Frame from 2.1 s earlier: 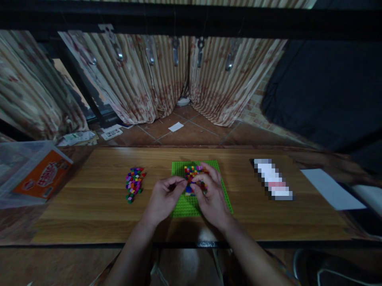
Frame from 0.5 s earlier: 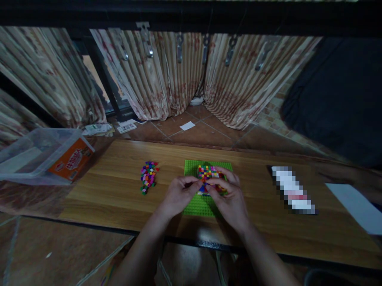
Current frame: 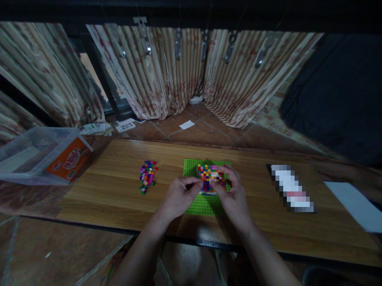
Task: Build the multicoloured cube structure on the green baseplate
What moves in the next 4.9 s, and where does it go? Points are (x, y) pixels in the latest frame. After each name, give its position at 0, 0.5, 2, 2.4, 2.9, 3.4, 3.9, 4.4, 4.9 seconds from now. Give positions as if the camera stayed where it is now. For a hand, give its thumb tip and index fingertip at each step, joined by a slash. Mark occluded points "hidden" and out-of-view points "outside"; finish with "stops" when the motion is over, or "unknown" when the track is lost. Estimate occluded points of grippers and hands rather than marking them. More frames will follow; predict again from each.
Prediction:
small orange brick: hidden hidden (195, 175) (199, 178) (202, 181) stops
left hand: (203, 185)/(207, 189) (203, 185)/(208, 185) (193, 176)/(194, 172) (198, 178)/(198, 175) (204, 180)/(203, 183) (195, 180)/(196, 180) (200, 182)/(198, 175) stops
right hand: (213, 182)/(216, 169) (209, 180)/(216, 165) (224, 171)/(225, 165) (208, 186)/(203, 178) (206, 186)/(201, 181) (207, 186)/(202, 183) (209, 183)/(205, 177) (207, 180)/(205, 174) (206, 180)/(205, 173)

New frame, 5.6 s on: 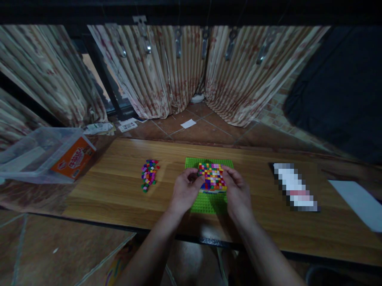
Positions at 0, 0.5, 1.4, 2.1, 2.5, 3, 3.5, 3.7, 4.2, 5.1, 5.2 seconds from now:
left hand: (204, 176)/(201, 173) (205, 178)/(201, 172) (153, 170)/(159, 170) (197, 180)/(197, 181) (201, 182)/(201, 182) (203, 182)/(201, 182) (203, 181)/(199, 179) (204, 181)/(200, 180) (147, 180)/(145, 179) (142, 188)/(145, 187) (143, 188)/(144, 188)
right hand: (224, 172)/(221, 168) (223, 173)/(220, 168) (224, 172)/(221, 169) (224, 171)/(220, 168) (223, 171)/(220, 168) (222, 172)/(220, 168) (222, 172)/(220, 168) (222, 172)/(220, 167) (216, 177)/(220, 163) (203, 184)/(211, 165) (203, 184)/(211, 164)

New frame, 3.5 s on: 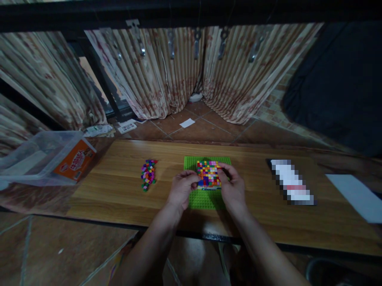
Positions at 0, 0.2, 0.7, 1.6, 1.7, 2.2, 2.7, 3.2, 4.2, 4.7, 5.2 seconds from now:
small green brick: hidden hidden hidden hidden hidden hidden (187, 181) (200, 184) (199, 178) (203, 178) (206, 178)
left hand: (201, 179)/(197, 177) (202, 179)/(198, 178) (147, 180)/(145, 179) (143, 188)/(145, 187) (143, 188)/(145, 188) (146, 186)/(147, 187) (189, 184)/(187, 182) (201, 185)/(200, 186) (200, 182)/(201, 179) (202, 185)/(206, 180) (202, 186)/(208, 179)
right hand: (220, 170)/(218, 166) (220, 170)/(218, 165) (213, 175)/(218, 161) (202, 182)/(209, 163) (202, 182)/(209, 163) (202, 182)/(209, 163) (206, 183)/(202, 174) (202, 189)/(198, 180) (214, 178)/(208, 172) (209, 178)/(202, 176) (214, 176)/(211, 169)

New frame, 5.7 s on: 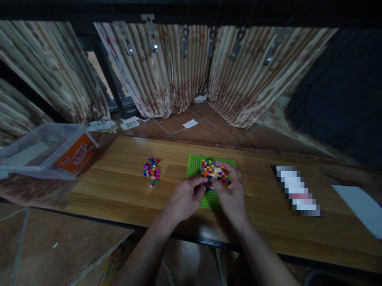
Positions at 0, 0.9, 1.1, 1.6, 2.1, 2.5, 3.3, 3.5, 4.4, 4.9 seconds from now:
left hand: (205, 188)/(212, 181) (202, 188)/(203, 186) (202, 188)/(204, 188) (200, 187)/(205, 188) (198, 183)/(203, 182) (201, 184)/(203, 178) (202, 181)/(205, 179) (201, 183)/(205, 181) (203, 182)/(208, 181) (206, 181)/(210, 179)
right hand: (215, 178)/(221, 164) (219, 175)/(224, 165) (221, 173)/(224, 165) (212, 177)/(225, 164) (212, 176)/(224, 164) (218, 173)/(226, 164) stops

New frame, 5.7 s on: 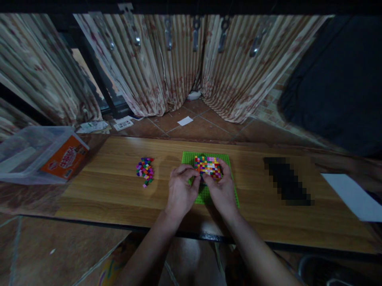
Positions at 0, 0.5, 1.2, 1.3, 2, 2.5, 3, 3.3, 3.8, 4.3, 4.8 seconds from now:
small dark green brick: hidden hidden hidden hidden hidden hidden hidden hidden (188, 171) (202, 177) (202, 177)
left hand: (199, 176)/(201, 178) (197, 177)/(202, 178) (195, 178)/(201, 178) (191, 176)/(196, 177) (138, 165)/(144, 161) (147, 166)/(150, 162) (149, 163)/(150, 161) (150, 162)/(151, 163) (188, 172)/(191, 172) (201, 180)/(205, 178) (202, 179)/(204, 179)
right hand: (206, 174)/(217, 160) (205, 174)/(217, 159) (216, 169)/(220, 161) (216, 168)/(220, 161) (214, 168)/(218, 162) (213, 168)/(217, 162) (213, 168)/(216, 162) (213, 168)/(216, 162) (214, 167)/(216, 162) (214, 167)/(216, 161) (209, 170)/(215, 161)

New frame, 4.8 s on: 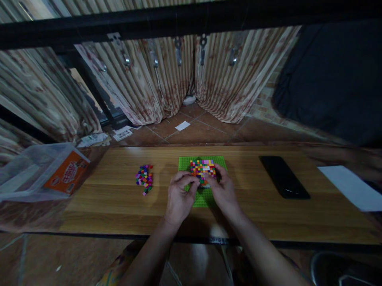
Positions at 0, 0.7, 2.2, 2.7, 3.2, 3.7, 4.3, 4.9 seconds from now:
left hand: (198, 182)/(201, 183) (198, 183)/(202, 182) (143, 172)/(144, 170) (145, 173)/(148, 169) (145, 170)/(147, 170) (146, 167)/(147, 168) (197, 182)/(200, 185) (197, 183)/(196, 172)

